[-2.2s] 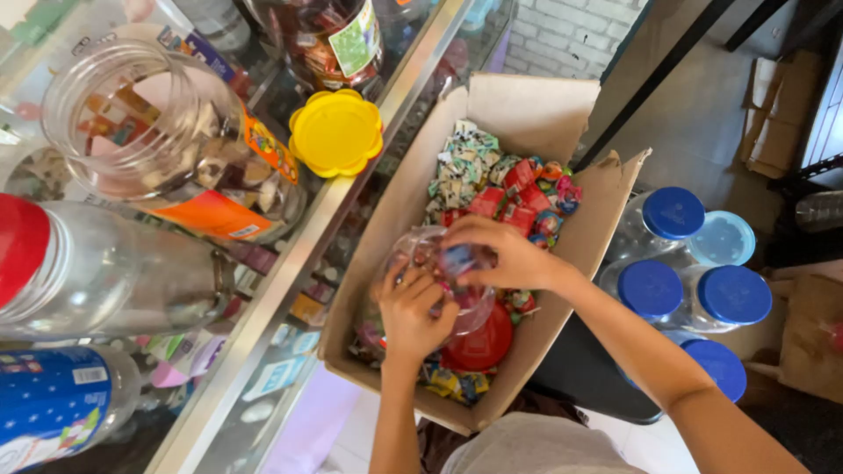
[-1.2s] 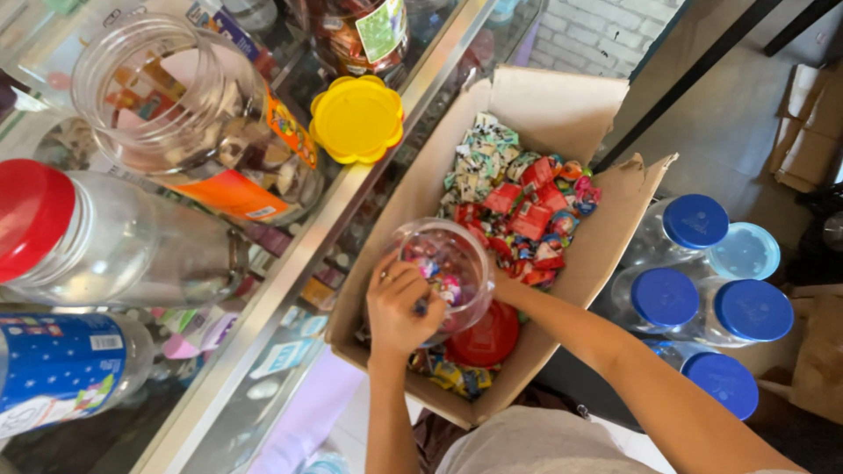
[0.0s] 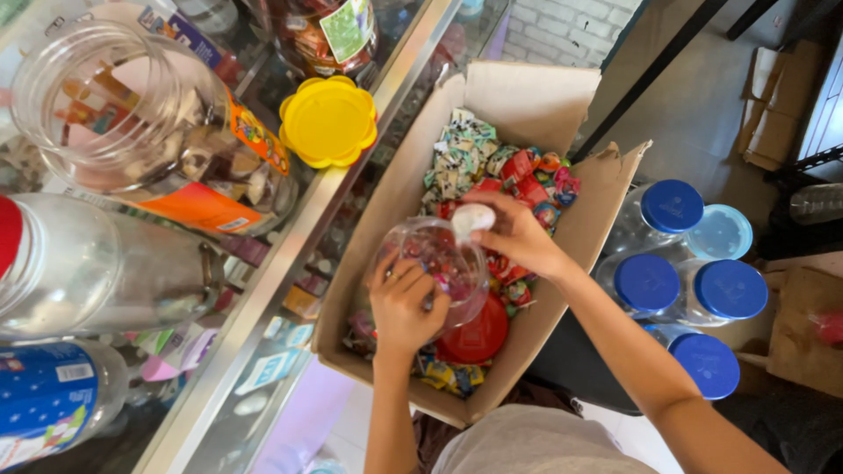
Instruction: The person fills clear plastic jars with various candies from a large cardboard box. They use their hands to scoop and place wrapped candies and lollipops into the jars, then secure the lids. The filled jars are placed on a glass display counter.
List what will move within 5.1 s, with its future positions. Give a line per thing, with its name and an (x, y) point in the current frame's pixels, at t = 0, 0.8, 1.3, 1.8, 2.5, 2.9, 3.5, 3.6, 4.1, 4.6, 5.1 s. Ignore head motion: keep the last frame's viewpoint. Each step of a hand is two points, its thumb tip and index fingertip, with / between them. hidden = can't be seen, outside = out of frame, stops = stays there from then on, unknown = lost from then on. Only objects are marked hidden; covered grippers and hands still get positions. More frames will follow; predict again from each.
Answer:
green, pink and white egg candy: hidden hidden hidden (516, 247) (473, 220) (454, 288) hidden hidden hidden hidden hidden
red, white and blue egg candy: hidden hidden hidden hidden hidden hidden hidden hidden hidden (508, 190) (468, 206)
right hand: (472, 235)/(465, 199) (506, 306)/(484, 291) (518, 315)/(495, 288) (519, 268)/(504, 235) (471, 244)/(449, 210) (460, 265)/(445, 233) (526, 237)/(534, 217) (521, 238)/(527, 212) (521, 244)/(524, 218) (509, 212)/(511, 179) (475, 221)/(475, 200)

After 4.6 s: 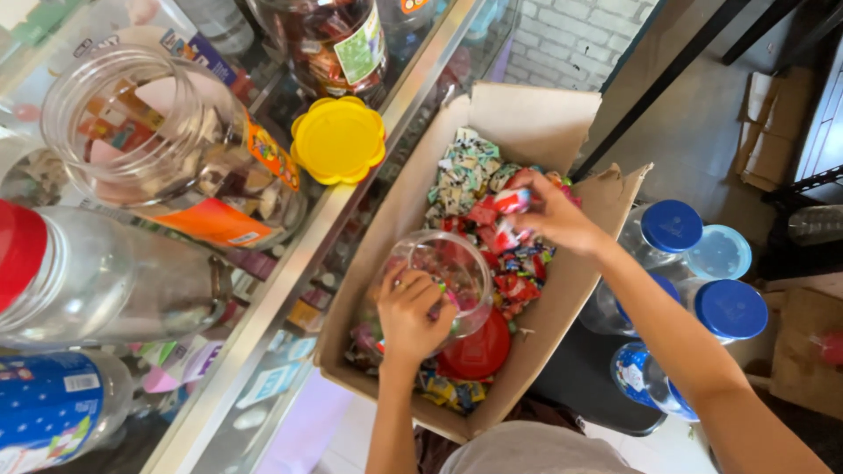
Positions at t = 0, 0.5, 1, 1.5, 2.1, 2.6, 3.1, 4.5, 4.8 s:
clear plastic candy jar: (433, 287) (432, 288) (427, 288) (477, 208) (480, 182) (482, 178) (509, 169) (508, 163) (509, 161)
red, white and blue egg candy: (511, 201) (471, 217) (421, 268) (472, 184) (484, 162) (487, 157) (509, 149) stops
left hand: (448, 299)/(438, 304) (446, 300)/(435, 307) (435, 296)/(420, 310) (471, 219)/(458, 231) (467, 182)/(452, 194) (470, 177)/(456, 191) (506, 174)/(491, 182) (503, 162)/(489, 174) (507, 165)/(498, 172)
right hand: (512, 223)/(514, 190) (478, 231)/(479, 211) (492, 233)/(480, 216) (550, 190)/(542, 179) (491, 212)/(493, 197) (517, 219)/(524, 198) (535, 177)/(533, 148) (526, 229)/(540, 209) (530, 237)/(536, 217)

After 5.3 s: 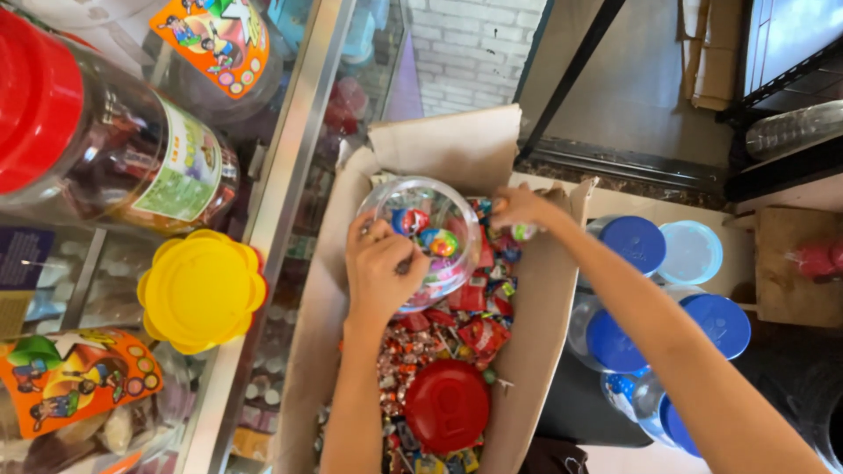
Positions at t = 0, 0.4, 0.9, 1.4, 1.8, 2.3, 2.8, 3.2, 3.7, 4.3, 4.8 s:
clear plastic candy jar: (416, 242) (413, 238) (412, 246) (413, 247) (405, 244) (406, 242) (406, 246) (406, 252) stops
handful of colourful egg candies: (514, 221) (502, 190) (482, 192) (448, 235) hidden hidden hidden hidden hidden hidden hidden
handful of orange and white egg candies: hidden hidden hidden hidden hidden hidden hidden (480, 162) (461, 181) (431, 213) hidden
left hand: (417, 247)/(408, 260) (414, 245)/(407, 259) (413, 252)/(406, 264) (414, 253)/(404, 266) (401, 253)/(388, 272) (400, 252)/(388, 269) (402, 255)/(391, 273) (404, 263)/(391, 279) (403, 268)/(388, 284) stops
right hand: (495, 228)/(497, 200) (496, 217)/(469, 182) (453, 194)/(435, 177) (443, 155)/(410, 190) (481, 225)/(462, 183) (482, 244)/(464, 196) (488, 225)/(476, 198) (465, 171)/(481, 115) (443, 206)/(457, 161) (431, 213)/(424, 192) (495, 236)/(470, 204)

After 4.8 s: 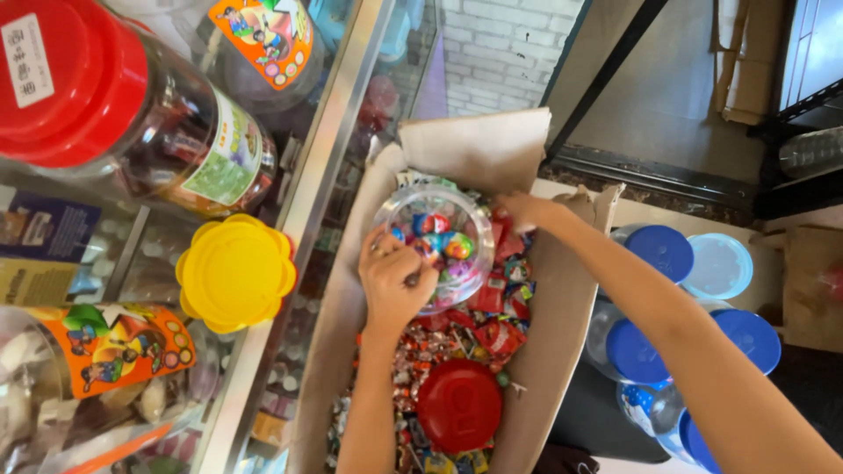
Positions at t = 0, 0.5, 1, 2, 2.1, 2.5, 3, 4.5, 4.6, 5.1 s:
handful of green and pink egg candies: hidden hidden (491, 211) (476, 205) (469, 215) (457, 230) (462, 223) hidden hidden hidden
right hand: (517, 236)/(493, 204) (520, 252)/(490, 212) (482, 216)/(486, 208) (471, 246)/(461, 196) (468, 252)/(452, 205) (458, 248)/(435, 221) (441, 233)/(444, 215) (508, 289)/(483, 246) (509, 288)/(484, 246) (515, 289)/(498, 246)

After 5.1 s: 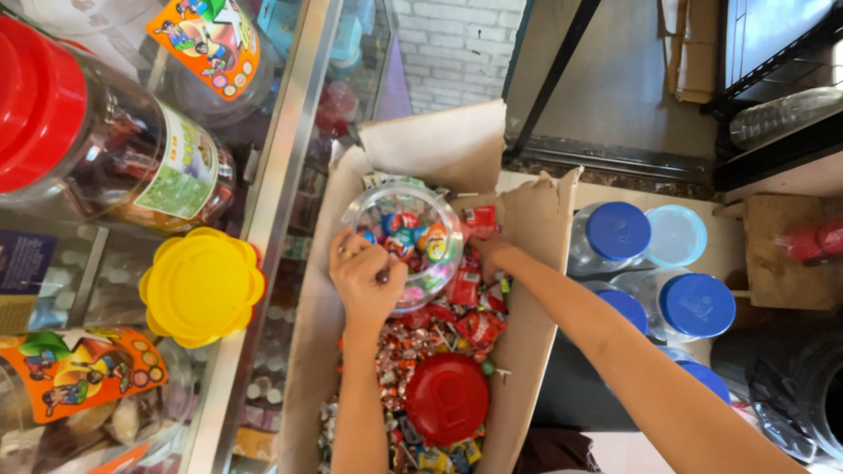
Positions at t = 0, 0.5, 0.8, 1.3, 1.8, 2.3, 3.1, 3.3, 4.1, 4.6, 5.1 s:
clear plastic candy jar: (402, 248) (401, 250) (403, 250) (381, 255) (379, 250) (381, 251) (382, 251) (383, 250) (377, 257) (330, 357) (301, 419)
white, orange and blue egg candy: hidden (492, 216) (475, 169) (401, 269) hidden hidden hidden hidden hidden hidden hidden
teal and white egg candy: hidden hidden hidden hidden hidden hidden hidden hidden (434, 223) (338, 362) hidden
left hand: (392, 256)/(382, 273) (394, 260)/(384, 276) (396, 260)/(388, 273) (368, 270)/(358, 285) (365, 265)/(353, 282) (367, 266)/(357, 280) (370, 266)/(366, 276) (372, 264)/(368, 275) (368, 269)/(367, 276) (311, 384)/(303, 404) (290, 449)/(286, 465)
right hand: (493, 284)/(472, 243) (491, 232)/(486, 209) (473, 164)/(468, 152) (448, 205)/(442, 195) (454, 221)/(456, 194) (453, 246)/(437, 227) (479, 249)/(466, 235) (482, 260)/(477, 241) (405, 184)/(395, 198) (337, 256)/(326, 271) (444, 432)/(399, 360)

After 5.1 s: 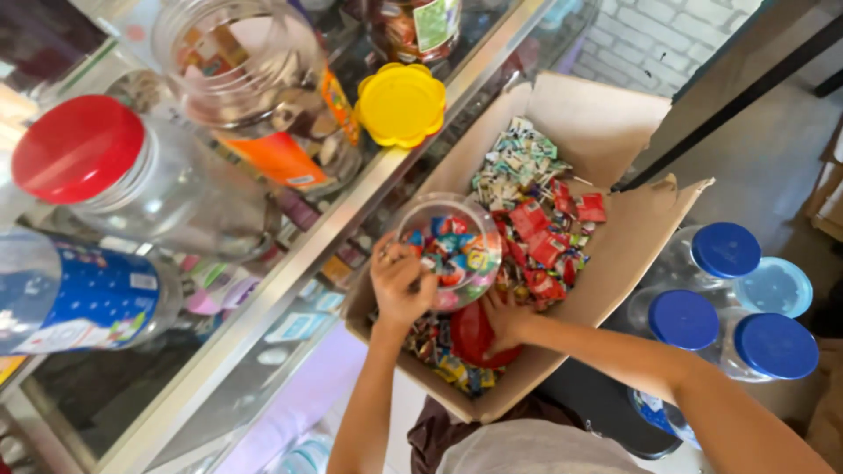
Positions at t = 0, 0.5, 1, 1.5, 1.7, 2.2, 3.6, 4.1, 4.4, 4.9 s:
clear plastic candy jar: (444, 253) (437, 249) (457, 246) (495, 245) (505, 245) (490, 249) (491, 254) (483, 252) (496, 252) (505, 238)
red screw-on jar lid: (485, 334) (488, 326) (572, 218) (554, 178) (511, 229) (494, 238) (496, 242) (487, 242) (499, 239) (495, 173)
left hand: (425, 270)/(419, 278) (414, 259)/(412, 268) (433, 261)/(428, 274) (485, 246)/(470, 247) (497, 265)/(448, 213) (509, 301)/(436, 226) (506, 301)/(439, 227) (508, 300)/(440, 227) (492, 306)/(427, 227) (486, 263)/(425, 206)
right hand: (489, 365)/(477, 294) (487, 324)/(494, 260) (588, 181)/(594, 169) (605, 140)/(601, 136) (536, 179)/(533, 184) (480, 256)/(450, 192) (520, 276)/(486, 200) (505, 293)/(478, 199) (573, 196)/(542, 181) (596, 231)/(568, 180)

